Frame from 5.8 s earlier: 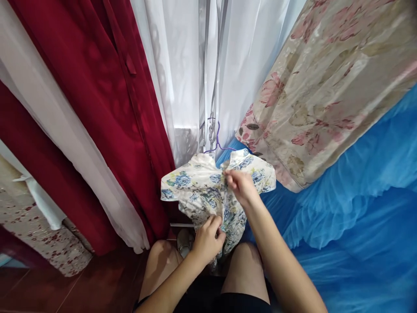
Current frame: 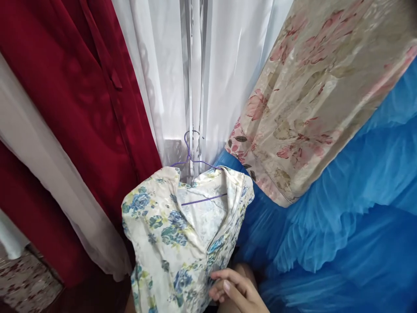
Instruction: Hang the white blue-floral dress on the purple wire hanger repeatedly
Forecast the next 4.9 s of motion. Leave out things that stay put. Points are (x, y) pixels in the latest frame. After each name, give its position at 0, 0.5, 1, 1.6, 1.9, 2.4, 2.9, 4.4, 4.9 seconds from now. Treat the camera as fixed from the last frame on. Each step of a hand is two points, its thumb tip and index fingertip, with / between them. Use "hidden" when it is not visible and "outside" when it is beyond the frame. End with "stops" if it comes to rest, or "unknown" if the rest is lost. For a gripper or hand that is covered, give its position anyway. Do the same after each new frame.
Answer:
white blue-floral dress: hidden (179, 233) (176, 234) (192, 214) (189, 219) (183, 227) (186, 213) (185, 236) (190, 221)
purple wire hanger: hidden (185, 176) (185, 176) (185, 176) (185, 176) (185, 176) (185, 176) (185, 176) (184, 167)
right hand: (225, 281)/(210, 280) (199, 237)/(200, 249) (196, 244)/(202, 255) (193, 240)/(195, 250) (193, 177)/(194, 183) (196, 188)/(199, 196) (182, 234)/(189, 241) (212, 175)/(212, 176) (217, 178)/(212, 175)

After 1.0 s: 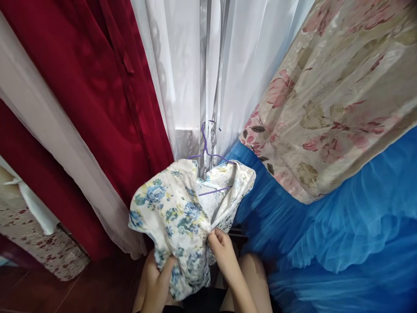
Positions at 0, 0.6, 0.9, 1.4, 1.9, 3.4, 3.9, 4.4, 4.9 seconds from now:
white blue-floral dress: (188, 222) (204, 204) (202, 209) (198, 216) (198, 203) (199, 225) (203, 211) (207, 208) (159, 264)
purple wire hanger: (207, 168) (207, 168) (207, 168) (207, 168) (207, 168) (207, 168) (199, 156) (202, 155) (113, 202)
left hand: (169, 251)/(164, 243) (205, 245)/(204, 251) (209, 252)/(211, 256) (207, 176)/(210, 180) (138, 179)/(140, 182) (172, 215)/(168, 219) (158, 161)/(160, 161) (163, 155)/(164, 162) (147, 158)/(159, 172)
right hand: (207, 232)/(213, 243) (206, 229)/(207, 238) (208, 166)/(209, 173) (211, 178)/(214, 186) (195, 223)/(202, 230) (227, 166)/(226, 167) (233, 169)/(227, 165) (260, 166)/(264, 177) (208, 239)/(198, 225)

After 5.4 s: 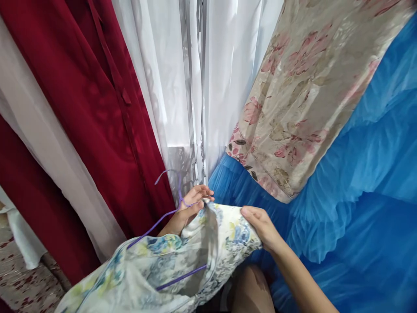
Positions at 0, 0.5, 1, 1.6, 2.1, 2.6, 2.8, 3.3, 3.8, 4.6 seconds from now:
white blue-floral dress: (173, 265) (201, 226) (197, 228) (196, 237) (212, 216) (203, 214) (201, 217) (205, 216) (212, 223) (242, 276)
purple wire hanger: (176, 235) (202, 167) (207, 174) stops
left hand: (202, 202)/(206, 191) (151, 218)/(166, 210) (190, 262)/(187, 255) (188, 272)/(178, 263) (210, 261)/(209, 251) (214, 267)/(221, 267) (212, 253)/(218, 253) (203, 182)/(206, 184) (169, 215)/(167, 219) (233, 271)/(229, 273)
right hand: (242, 209)/(244, 223) (256, 176)/(253, 182) (255, 230)/(252, 231) (206, 244)/(211, 259) (215, 255)/(218, 272) (219, 183)/(214, 189) (220, 180)/(215, 187) (212, 195)/(211, 206) (218, 222)/(216, 233) (242, 251)/(243, 257)

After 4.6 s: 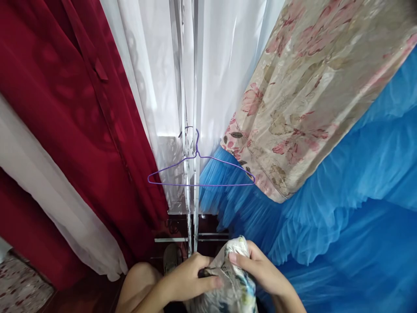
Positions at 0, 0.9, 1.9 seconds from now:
white blue-floral dress: (227, 283) (181, 218) (181, 234)
left hand: (218, 276)/(214, 275) (143, 193)/(148, 190) (164, 173)/(161, 168)
right hand: (228, 258)/(229, 262) (210, 190)/(218, 196) (214, 209)/(216, 201)

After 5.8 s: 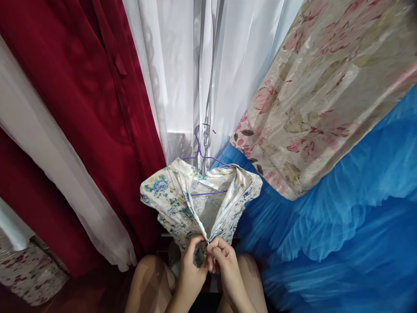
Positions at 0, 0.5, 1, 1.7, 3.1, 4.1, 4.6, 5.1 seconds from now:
white blue-floral dress: (201, 204) (204, 208) (194, 217) (200, 203) (224, 220) (198, 205) (198, 214) (182, 233)
purple wire hanger: (201, 170) (201, 170) (201, 170) (201, 170) (201, 170) (201, 170) (195, 164) (119, 167)
left hand: (206, 254)/(205, 244) (205, 248)/(206, 247) (202, 180)/(206, 171) (144, 199)/(140, 198) (205, 225)/(195, 236) (143, 182)/(146, 178) (165, 158)/(159, 164) (137, 152)/(136, 169)
right hand: (209, 245)/(210, 255) (208, 171)/(208, 176) (212, 176)/(215, 183) (206, 210)/(210, 218) (242, 163)/(244, 172) (221, 170)/(218, 174) (239, 180)/(239, 187) (219, 219)/(199, 223)

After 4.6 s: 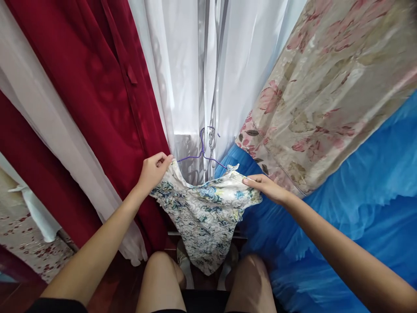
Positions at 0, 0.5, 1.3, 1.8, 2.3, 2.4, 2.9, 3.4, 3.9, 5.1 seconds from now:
white blue-floral dress: (205, 210) (190, 228) (217, 224) (201, 211) (208, 226) (206, 224) (204, 224) (203, 224) (204, 223) (216, 211)
purple wire hanger: (202, 163) (133, 167) (228, 167) (216, 161) (217, 170) stops
left hand: (173, 158)/(168, 164) (148, 153)/(147, 169) unknown
right hand: (244, 179)/(244, 185) (224, 213)/(206, 217) (276, 185)/(271, 185) (266, 177)/(262, 179) (271, 223)/(270, 222) (225, 229)/(223, 240) (213, 233)/(215, 240) (217, 235)/(220, 246) (215, 236)/(218, 246) (224, 180)/(222, 185)

